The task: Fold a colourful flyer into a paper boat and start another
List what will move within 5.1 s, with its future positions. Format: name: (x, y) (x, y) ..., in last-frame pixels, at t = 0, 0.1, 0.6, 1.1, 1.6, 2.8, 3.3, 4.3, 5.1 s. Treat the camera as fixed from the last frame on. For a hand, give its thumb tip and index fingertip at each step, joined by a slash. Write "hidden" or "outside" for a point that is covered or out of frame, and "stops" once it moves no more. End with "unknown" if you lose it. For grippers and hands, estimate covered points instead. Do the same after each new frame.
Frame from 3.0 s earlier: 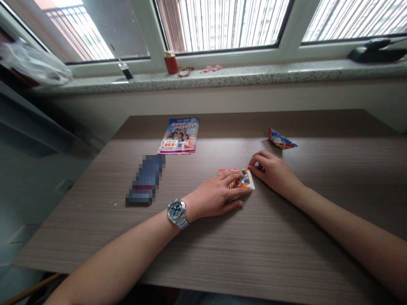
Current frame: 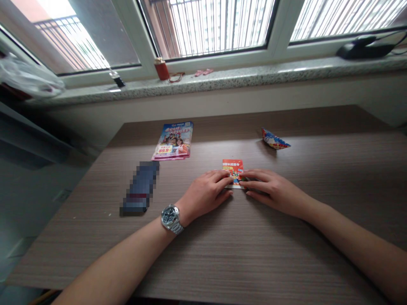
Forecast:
left hand: (231, 193)/(236, 181) (232, 193)/(237, 181) (231, 191)/(235, 182) (227, 186)/(234, 178) (222, 186)/(234, 182) (219, 185)/(229, 177) (226, 189)/(231, 178) (231, 195)/(236, 184) (236, 206)/(243, 194)
right hand: (250, 192)/(239, 188) (250, 193)/(239, 188) (253, 189)/(244, 187) (252, 190)/(243, 190) (251, 194)/(240, 192) (253, 193)/(242, 190) (252, 195)/(238, 186) (254, 191)/(246, 191) (251, 184)/(243, 179)

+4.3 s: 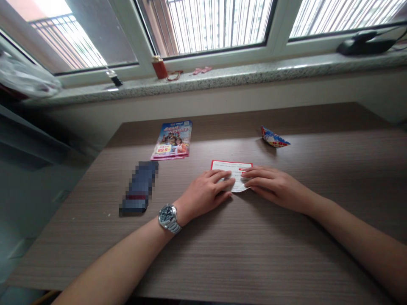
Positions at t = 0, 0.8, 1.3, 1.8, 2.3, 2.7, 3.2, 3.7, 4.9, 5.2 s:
left hand: (230, 194)/(236, 183) (236, 205)/(243, 193) (237, 211)/(246, 195) (237, 209)/(245, 193) (237, 209)/(245, 192) (237, 209)/(245, 192) (239, 212)/(246, 193) (235, 213)/(243, 196) (233, 211)/(240, 196) (231, 204)/(237, 194)
right hand: (254, 189)/(246, 190) (250, 183)/(242, 177) (245, 179)/(245, 178) (248, 183)/(242, 179) (251, 192)/(240, 183) (253, 193)/(238, 182) (252, 195)/(238, 182) (254, 201)/(237, 184) (256, 203)/(239, 187) (257, 204)/(239, 191)

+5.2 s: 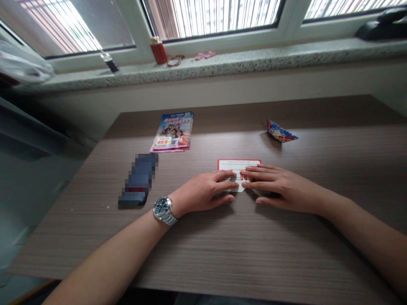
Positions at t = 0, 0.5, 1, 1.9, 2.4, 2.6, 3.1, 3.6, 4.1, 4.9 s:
left hand: (233, 200)/(240, 189) (233, 201)/(242, 190) (236, 206)/(245, 192) (237, 206)/(247, 190) stops
right hand: (259, 199)/(242, 186) (260, 198)/(242, 185) (258, 198)/(242, 185) (257, 198)/(242, 183) (256, 196)/(242, 184) (256, 196)/(242, 184) (253, 182)/(248, 179) (249, 183)/(251, 185) (259, 168)/(263, 169) (253, 180)/(244, 175)

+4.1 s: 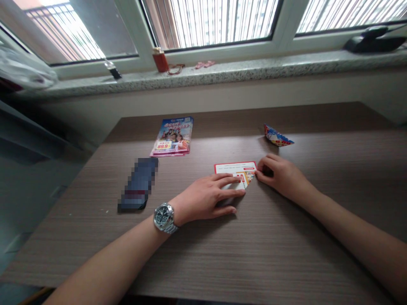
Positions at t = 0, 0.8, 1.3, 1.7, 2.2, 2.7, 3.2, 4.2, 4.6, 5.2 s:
right hand: (257, 172)/(261, 174) (251, 184)/(242, 179) (251, 185)/(241, 181) (249, 184)/(245, 184) (256, 173)/(256, 175) (260, 168)/(259, 168) (248, 191)/(236, 172) (249, 184)/(251, 184) (257, 165)/(261, 168) (257, 170)/(253, 168)

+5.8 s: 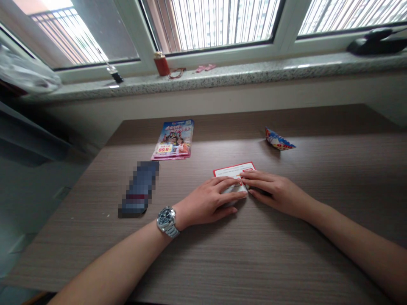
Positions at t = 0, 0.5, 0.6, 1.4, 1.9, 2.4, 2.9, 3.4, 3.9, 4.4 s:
left hand: (236, 211)/(247, 195) (230, 202)/(238, 199) (231, 201)/(236, 199) (232, 190)/(231, 183) (231, 186)/(231, 182) (231, 186)/(230, 183) (230, 186)/(231, 180) (234, 203)/(240, 194) (233, 205)/(245, 192) (234, 204)/(243, 192)
right hand: (254, 191)/(239, 183) (254, 195)/(239, 188) (254, 196)/(239, 189) (249, 206)/(232, 197) (248, 207)/(233, 200) (248, 207)/(233, 200) (248, 209)/(231, 203) (253, 204)/(238, 197) stops

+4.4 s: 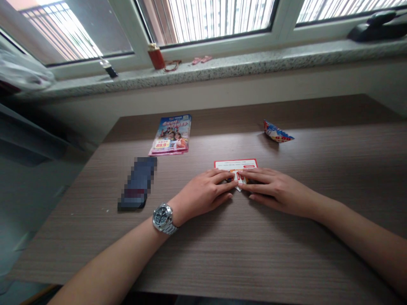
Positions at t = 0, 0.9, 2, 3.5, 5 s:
left hand: (231, 196)/(241, 184) (233, 200)/(242, 183) (232, 201)/(243, 183) (224, 190)/(235, 179) (231, 198)/(240, 182)
right hand: (254, 195)/(238, 187) (254, 200)/(241, 191) (250, 193)/(238, 181) (255, 202)/(240, 188) (254, 204)/(240, 187)

